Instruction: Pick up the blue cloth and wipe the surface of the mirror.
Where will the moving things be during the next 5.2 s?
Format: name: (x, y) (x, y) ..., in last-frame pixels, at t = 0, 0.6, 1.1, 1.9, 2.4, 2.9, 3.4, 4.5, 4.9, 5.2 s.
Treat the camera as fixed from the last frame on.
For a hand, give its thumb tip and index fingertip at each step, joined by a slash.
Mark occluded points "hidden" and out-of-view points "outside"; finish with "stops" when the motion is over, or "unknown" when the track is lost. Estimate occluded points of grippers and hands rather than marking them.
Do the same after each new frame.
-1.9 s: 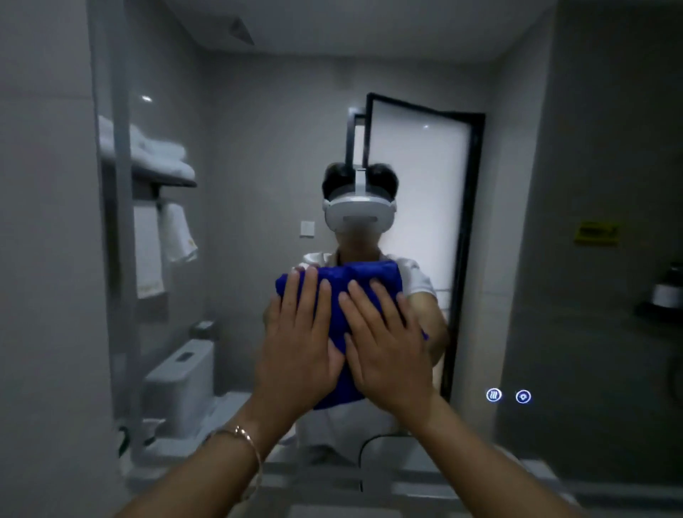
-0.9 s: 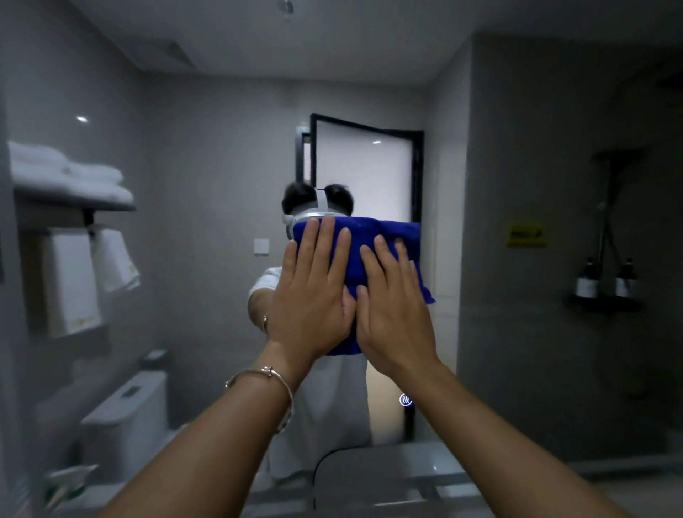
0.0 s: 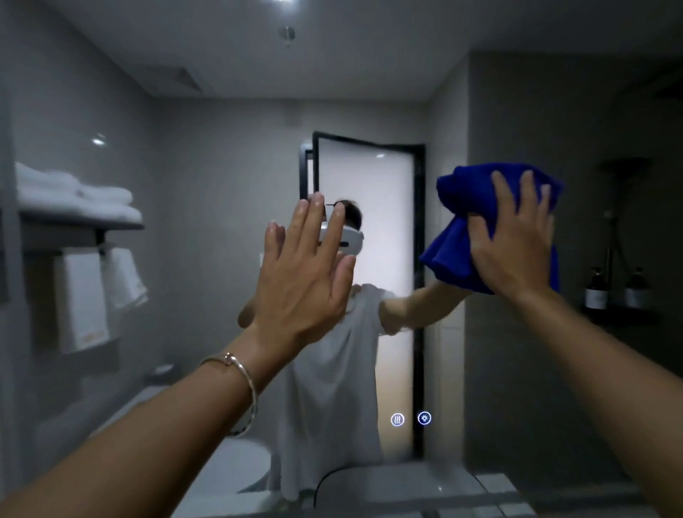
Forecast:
blue cloth: (493, 226) (446, 189) (404, 257) (449, 273) (392, 328) (452, 274) (544, 311) (663, 359) outside outside
left hand: (348, 252)/(334, 201) (375, 231)/(358, 180) (405, 246)/(386, 199) (447, 258)/(425, 205) (355, 312)/(336, 259) (450, 280)/(422, 232) (591, 260)/(556, 207) outside/(644, 257) outside outside
right hand: (472, 213)/(496, 171) (404, 184)/(415, 140) (363, 260)/(373, 204) (403, 279)/(402, 225) (353, 332)/(354, 284) (416, 286)/(394, 246) (503, 336)/(487, 296) (620, 379)/(607, 334) (669, 186)/(678, 141) (649, 357)/(651, 305)

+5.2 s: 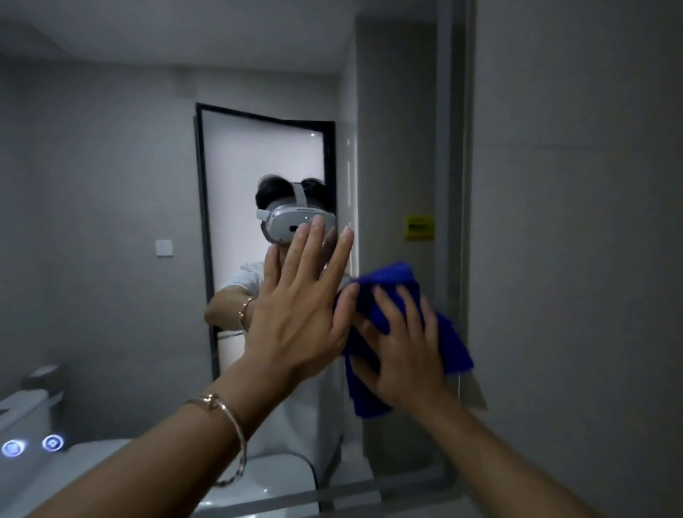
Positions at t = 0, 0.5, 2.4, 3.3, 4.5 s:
blue cloth: (403, 336) (427, 250) outside outside outside
left hand: (353, 280)/(343, 224) (372, 304)/(361, 247) outside outside outside
right hand: (346, 352)/(345, 295) (394, 239)/(419, 198) outside outside outside

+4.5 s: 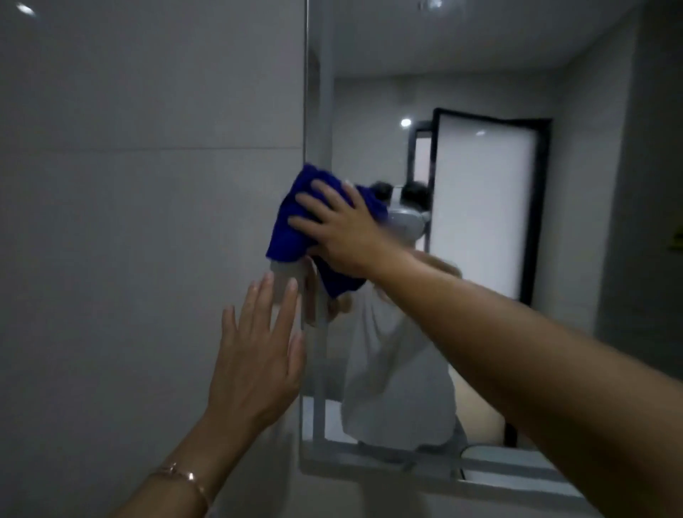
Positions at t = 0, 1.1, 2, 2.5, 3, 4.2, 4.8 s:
blue cloth: (326, 228) (546, 311) outside outside outside (564, 95) (408, 115)
left hand: (297, 331)/(286, 280) (499, 281)/(489, 231) outside outside outside (520, 100)/(515, 35) (365, 128)/(350, 74)
right hand: (309, 248)/(292, 218) (498, 314)/(502, 274) outside outside outside (538, 85)/(542, 28) (381, 105)/(374, 58)

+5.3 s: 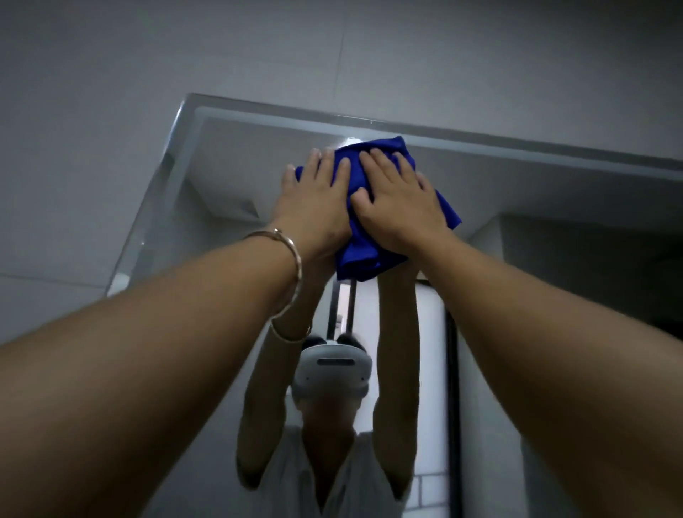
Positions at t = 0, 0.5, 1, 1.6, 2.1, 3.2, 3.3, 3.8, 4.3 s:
blue cloth: (376, 206) (470, 313) (547, 469) outside hidden hidden hidden hidden hidden
left hand: (351, 207)/(344, 151) (454, 304)/(446, 251) (467, 430)/(465, 398) outside outside unknown
right hand: (357, 189)/(364, 149) (473, 285)/(468, 245) (529, 417)/(516, 374) outside/(525, 505) outside unknown

